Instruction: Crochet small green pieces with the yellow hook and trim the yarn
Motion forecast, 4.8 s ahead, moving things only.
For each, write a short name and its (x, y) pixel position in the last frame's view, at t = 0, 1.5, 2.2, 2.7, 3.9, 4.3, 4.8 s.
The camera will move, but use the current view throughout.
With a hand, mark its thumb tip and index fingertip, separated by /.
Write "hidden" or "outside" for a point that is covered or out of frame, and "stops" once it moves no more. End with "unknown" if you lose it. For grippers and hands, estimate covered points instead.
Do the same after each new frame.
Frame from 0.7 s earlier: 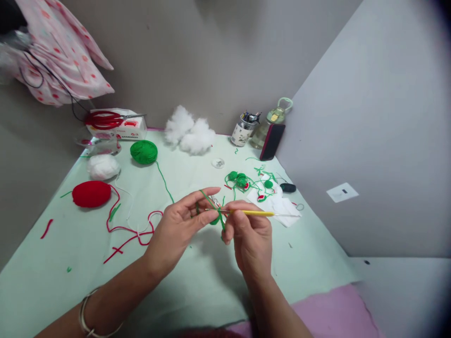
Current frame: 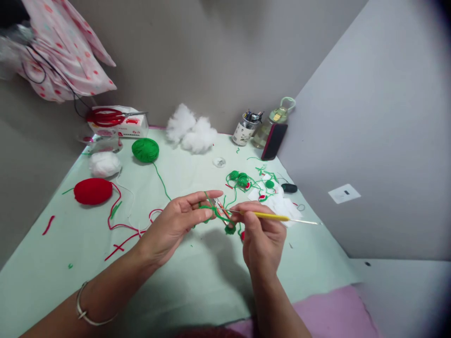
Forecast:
yellow crochet hook: (272, 217) (264, 211) (276, 223) (278, 233) (273, 232) (267, 218) (262, 224)
small green crochet piece: (222, 218) (220, 213) (208, 217) (210, 218) (214, 222) (213, 219) (214, 223)
left hand: (218, 209)/(223, 193) (221, 208)/(226, 194) (224, 208)/(225, 195) (221, 206)/(217, 204) (226, 213)/(223, 210) (220, 207)/(225, 200) (223, 213)/(222, 190)
right hand: (246, 210)/(240, 209) (245, 206)/(236, 206) (246, 211)/(238, 209) (246, 216)/(239, 213) (239, 218)/(233, 214) (241, 210)/(233, 209) (230, 217)/(225, 213)

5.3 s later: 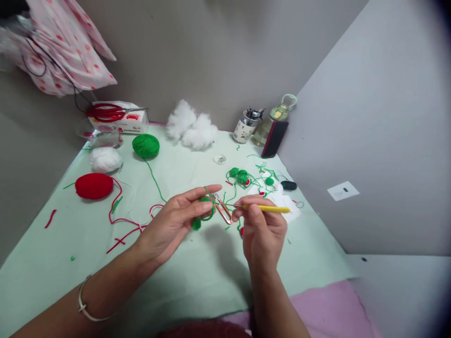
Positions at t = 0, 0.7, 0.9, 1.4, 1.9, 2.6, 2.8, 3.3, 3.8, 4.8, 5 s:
yellow crochet hook: (271, 208) (268, 216) (276, 216) (273, 217) (273, 220) (276, 221) (276, 221) (273, 224) (269, 216) (265, 219) (268, 205)
small green crochet piece: (202, 215) (215, 215) (210, 218) (210, 219) (209, 217) (210, 218) (210, 218) (212, 221) (214, 219) (214, 221) (208, 225)
left hand: (218, 201)/(222, 187) (223, 203)/(225, 191) (218, 202)/(220, 196) (218, 202)/(216, 199) (219, 203)/(216, 201) (220, 203)/(216, 202) (219, 203)/(217, 202) (222, 206)/(220, 203) (224, 208)/(221, 183) (224, 205)/(223, 185) (221, 205)/(226, 191)
right hand: (252, 203)/(243, 202) (242, 204)/(233, 201) (248, 205)/(238, 201) (245, 206)/(237, 204) (244, 208)/(235, 205) (247, 208)/(238, 206) (246, 210)/(237, 207) (243, 210)/(234, 208) (242, 208)/(231, 207) (238, 208)/(229, 207) (254, 200)/(244, 203)

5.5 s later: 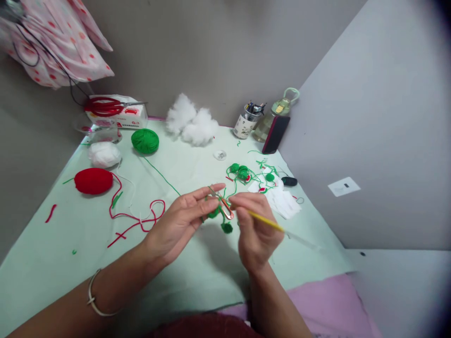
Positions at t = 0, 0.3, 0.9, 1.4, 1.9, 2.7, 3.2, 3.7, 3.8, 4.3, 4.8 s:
yellow crochet hook: (270, 223) (265, 214) (265, 209) (269, 202) (262, 208) (240, 233) (262, 207) (255, 212) (258, 211) (260, 202) (252, 229)
small green crochet piece: (220, 214) (221, 216) (221, 214) (212, 211) (220, 214) (217, 215) (222, 212) (216, 213) (216, 212) (209, 215) (208, 225)
left hand: (223, 198)/(226, 184) (225, 203)/(223, 178) (226, 205)/(227, 186) (221, 198)/(218, 175) (227, 205)/(226, 183) (223, 199)/(222, 179) (225, 197)/(223, 179) (224, 200)/(222, 178) (226, 200)/(223, 179) (222, 198)/(222, 180) (214, 206)/(216, 194)
right hand: (238, 207)/(230, 200) (234, 203)/(226, 200) (239, 202)/(229, 200) (243, 200)/(232, 198) (238, 198)/(230, 196) (227, 209)/(217, 203) (230, 202)/(222, 197) (232, 199)/(224, 197) (228, 202)/(219, 199) (238, 195)/(229, 195) (224, 210)/(217, 209)

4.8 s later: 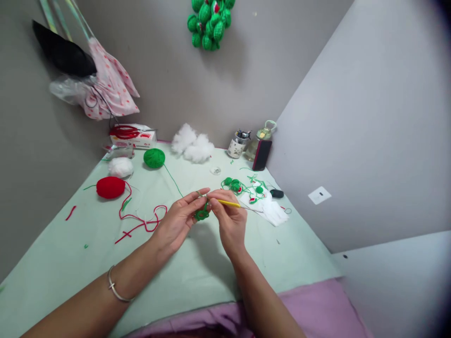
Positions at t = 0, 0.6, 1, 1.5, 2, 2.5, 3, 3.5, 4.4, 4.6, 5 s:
yellow crochet hook: (230, 204) (185, 233) (182, 232) (183, 231) (189, 206) (202, 252) stops
small green crochet piece: (202, 212) (178, 237) (174, 229) (174, 233) (174, 233) (171, 242) (174, 247) (173, 238) (171, 225) stops
orange thread snips: (214, 201) (214, 203) (204, 204) (197, 195) hidden hidden hidden (199, 210) (199, 199) (191, 206) (197, 200)
left hand: (207, 198)/(209, 192) (191, 217)/(197, 201) (185, 213)/(193, 195) (187, 213)/(191, 202) (184, 206)/(183, 195) (189, 213)/(190, 205) (192, 220)/(191, 227) (191, 234)/(192, 236) (179, 203)/(179, 205) (184, 206)/(182, 207) (184, 207)/(183, 208)
right hand: (214, 200)/(209, 198) (220, 203)/(217, 207) (205, 207)/(204, 203) (198, 198)/(199, 197) (189, 212)/(187, 201) (196, 211)/(194, 211) (189, 212)/(193, 221) (186, 221)/(198, 229) (201, 200)/(197, 203) (191, 210)/(190, 208) (196, 203)/(197, 197)

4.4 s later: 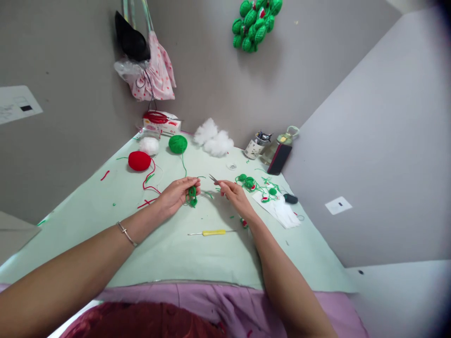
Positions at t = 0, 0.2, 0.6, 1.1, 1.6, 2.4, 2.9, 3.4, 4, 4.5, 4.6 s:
small green crochet piece: (192, 196) (192, 198) (194, 197) (207, 189) (241, 177) hidden hidden (227, 184) stops
orange thread snips: (218, 182) (210, 186) (216, 182) (217, 188) (218, 193) (213, 190) (219, 188) (223, 186) stops
red yarn ball: (140, 161) (140, 161) (140, 161) (140, 161) (132, 156) (137, 159) (123, 157) stops
left hand: (200, 181)/(199, 183) (204, 184)/(202, 185) (206, 183)/(204, 185) (203, 178)/(205, 181) (172, 157)/(166, 140) (190, 176)/(188, 153) (194, 177)/(186, 158) (219, 192)/(230, 188) (170, 147)/(199, 153) (173, 156)/(189, 159) (176, 158)/(190, 160)
right hand: (220, 183)/(214, 187) (210, 189)/(207, 190) (216, 184)/(216, 181) (213, 186)/(212, 192) (246, 173)/(244, 178) (220, 190)/(217, 179) (210, 196)/(213, 180) unknown

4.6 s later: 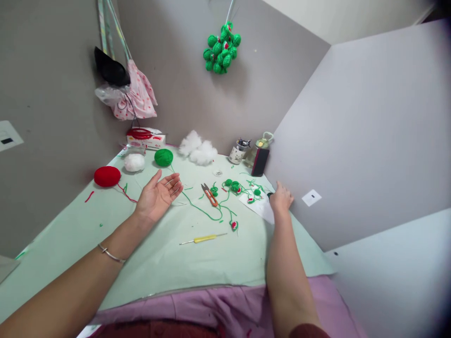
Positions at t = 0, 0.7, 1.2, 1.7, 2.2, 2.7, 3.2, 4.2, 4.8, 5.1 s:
left hand: (162, 172)/(175, 173) (166, 174)/(172, 174) (186, 185)/(190, 188) (181, 185)/(183, 189) (177, 185)/(180, 188) (162, 173)/(161, 172) (186, 197)/(189, 201) (192, 199)/(193, 206) (191, 197)/(194, 205) (193, 201)/(192, 209)
right hand: (273, 188)/(276, 183) (225, 195)/(223, 198) (207, 197)/(202, 189) (165, 121)/(163, 120) (145, 99)/(144, 100) (160, 157)/(163, 160) (218, 182)/(216, 187) (197, 191)/(196, 195) (202, 187)/(201, 190) (192, 195)/(193, 196)

